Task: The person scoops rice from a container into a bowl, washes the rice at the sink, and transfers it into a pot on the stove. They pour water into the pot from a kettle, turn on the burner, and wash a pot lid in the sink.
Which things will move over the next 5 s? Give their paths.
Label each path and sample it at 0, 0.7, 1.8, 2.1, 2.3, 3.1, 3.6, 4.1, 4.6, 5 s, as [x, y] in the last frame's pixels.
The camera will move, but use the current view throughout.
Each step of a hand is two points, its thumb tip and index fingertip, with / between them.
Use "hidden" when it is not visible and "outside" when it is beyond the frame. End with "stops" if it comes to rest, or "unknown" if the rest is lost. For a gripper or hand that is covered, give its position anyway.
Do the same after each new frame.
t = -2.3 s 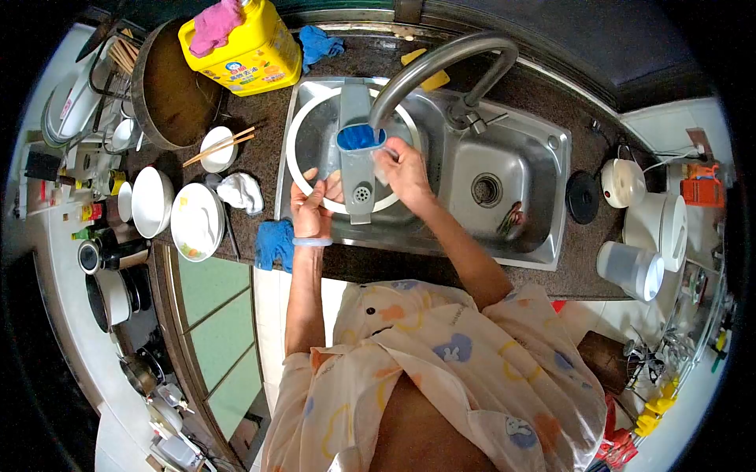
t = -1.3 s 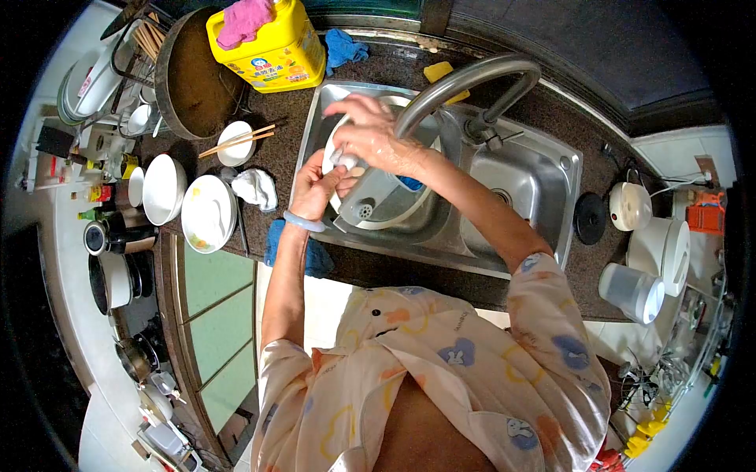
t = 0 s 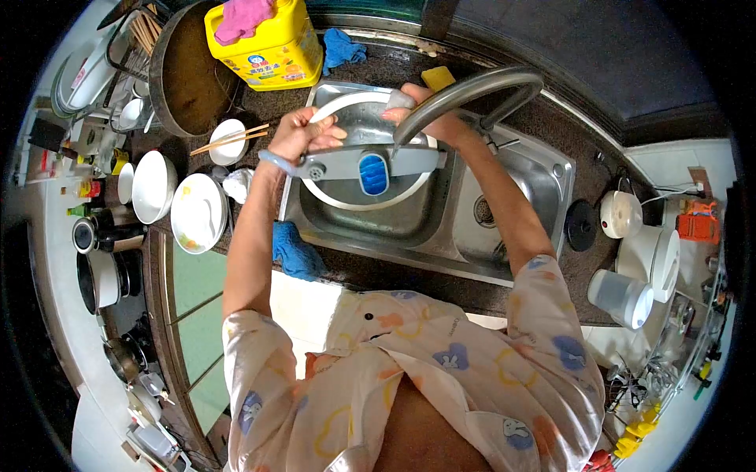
glass pot lid with white rim and grey-blue handle: [365, 153] [371, 144] [359, 161] [361, 160] [373, 168] [371, 166] [374, 182] [361, 176] [372, 175] [373, 177]
small grey scrubbing cloth: [399, 101] [441, 143] [381, 173] [384, 178] [383, 178] [379, 178] [392, 139] [403, 103] [313, 183] [346, 120]
left hand: [331, 120]/[335, 120] [356, 183]/[350, 171] [342, 189]/[338, 170] [343, 192]/[338, 171] [354, 198]/[348, 175] [357, 202]/[349, 176] [356, 216]/[351, 187] [338, 215]/[336, 187] [352, 195]/[356, 183] [355, 188]/[357, 173]
right hand: [387, 118]/[398, 112] [427, 138]/[426, 141] [385, 180]/[385, 173] [389, 185]/[391, 173] [404, 126]/[403, 116] [382, 179]/[390, 171] [416, 137]/[418, 129] [405, 101]/[402, 97] [320, 182]/[318, 174] [349, 110]/[351, 110]

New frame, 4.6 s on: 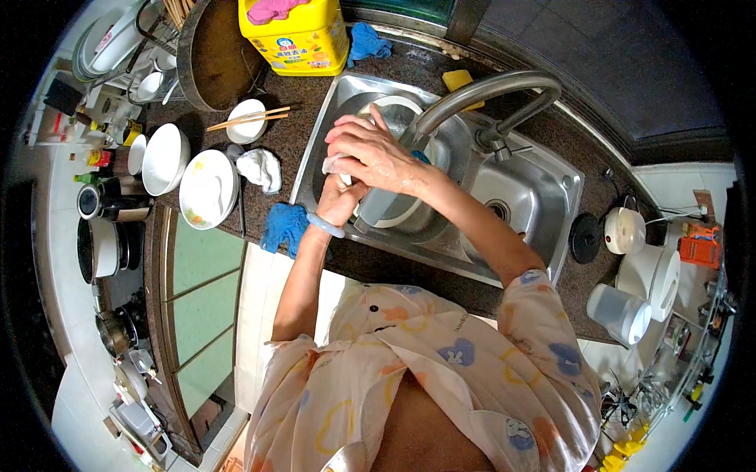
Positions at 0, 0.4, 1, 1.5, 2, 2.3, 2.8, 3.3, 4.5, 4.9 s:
glass pot lid with white rim and grey-blue handle: [390, 165] [391, 166] [393, 148] [404, 145] [400, 156] [401, 159] [391, 162] [390, 161] [394, 159] [384, 162]
small grey scrubbing cloth: [333, 164] [369, 109] [351, 156] hidden hidden hidden hidden [357, 186] [335, 119] [415, 120]
left hand: [368, 183]/[373, 171] [372, 176]/[375, 161] [377, 165]/[378, 163] [390, 184]/[396, 151] [412, 203]/[411, 168] [347, 168]/[343, 159] [348, 174]/[354, 155] [342, 167]/[353, 156] [356, 163]/[359, 145] [338, 165]/[345, 148]
right hand: [340, 163]/[339, 156] [374, 100]/[375, 100] [360, 168]/[358, 161] [426, 106]/[424, 110] [448, 149]/[446, 140] [456, 139]/[447, 133] [420, 126]/[432, 110] [367, 194]/[361, 178] [350, 123]/[343, 112] [418, 120]/[420, 114]

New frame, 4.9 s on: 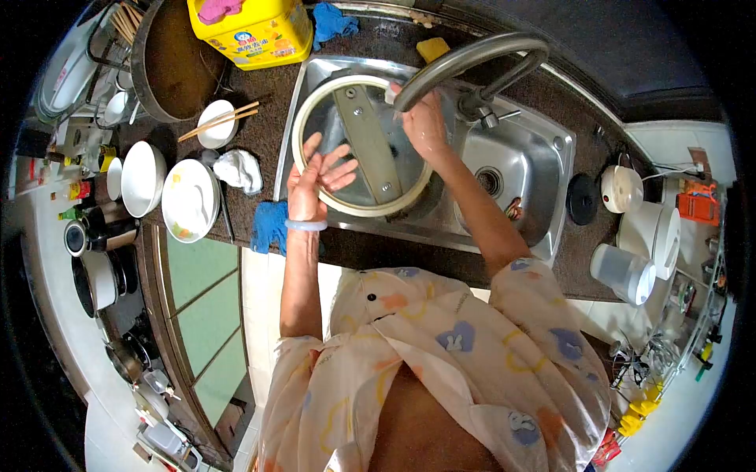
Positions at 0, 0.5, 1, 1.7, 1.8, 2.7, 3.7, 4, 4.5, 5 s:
glass pot lid with white rim and grey-blue handle: [364, 145] [360, 131] [330, 134] [362, 141] [360, 144] [358, 152] [331, 141] [370, 138] [418, 147] [382, 156]
small grey scrubbing cloth: [392, 96] [319, 152] [387, 147] [336, 170] [328, 173] [349, 101] hidden hidden [402, 200] [402, 200]
left hand: [315, 156]/[321, 136] [299, 146]/[313, 131] [273, 159]/[287, 142] [287, 155]/[315, 140] [286, 158]/[313, 143] [287, 165]/[309, 149] [282, 153]/[292, 139] [305, 144]/[321, 134] [349, 143]/[357, 149] [336, 161]/[340, 145]
right hand: [394, 96]/[396, 89] [330, 157]/[328, 144] [394, 156]/[394, 152] [317, 179]/[313, 169] [336, 193]/[330, 187] [360, 108]/[357, 98] [407, 153]/[409, 143] [435, 124]/[415, 126] [465, 124]/[453, 123] [439, 139]/[431, 142]

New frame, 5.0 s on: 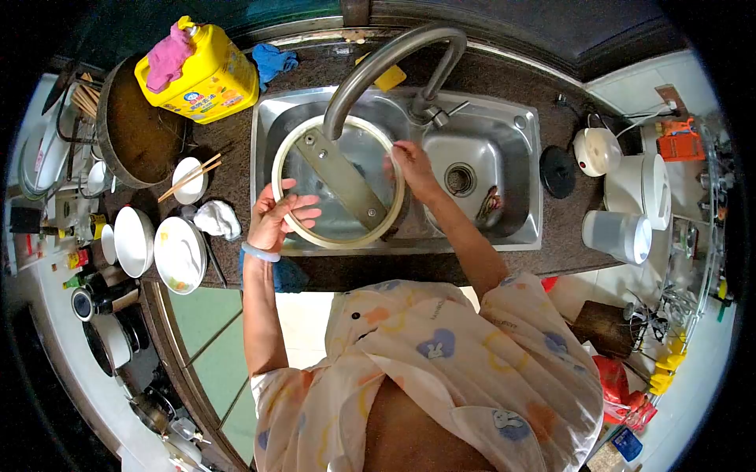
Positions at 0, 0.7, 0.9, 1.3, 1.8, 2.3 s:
glass pot lid with white rim and grey-blue handle: [338, 181] [279, 175] [273, 187] [288, 225] [311, 261] [288, 287]
left hand: [293, 196]/[295, 180] [254, 201]/[250, 188] [247, 213]/[245, 201] [254, 272]/[260, 251] [319, 301]/[322, 287] [302, 333]/[299, 325]
right hand: [391, 151]/[387, 154] [438, 102]/[464, 90] [446, 116]/[465, 100] [401, 144]/[394, 131] [306, 237]/[305, 199] [296, 256]/[286, 240]

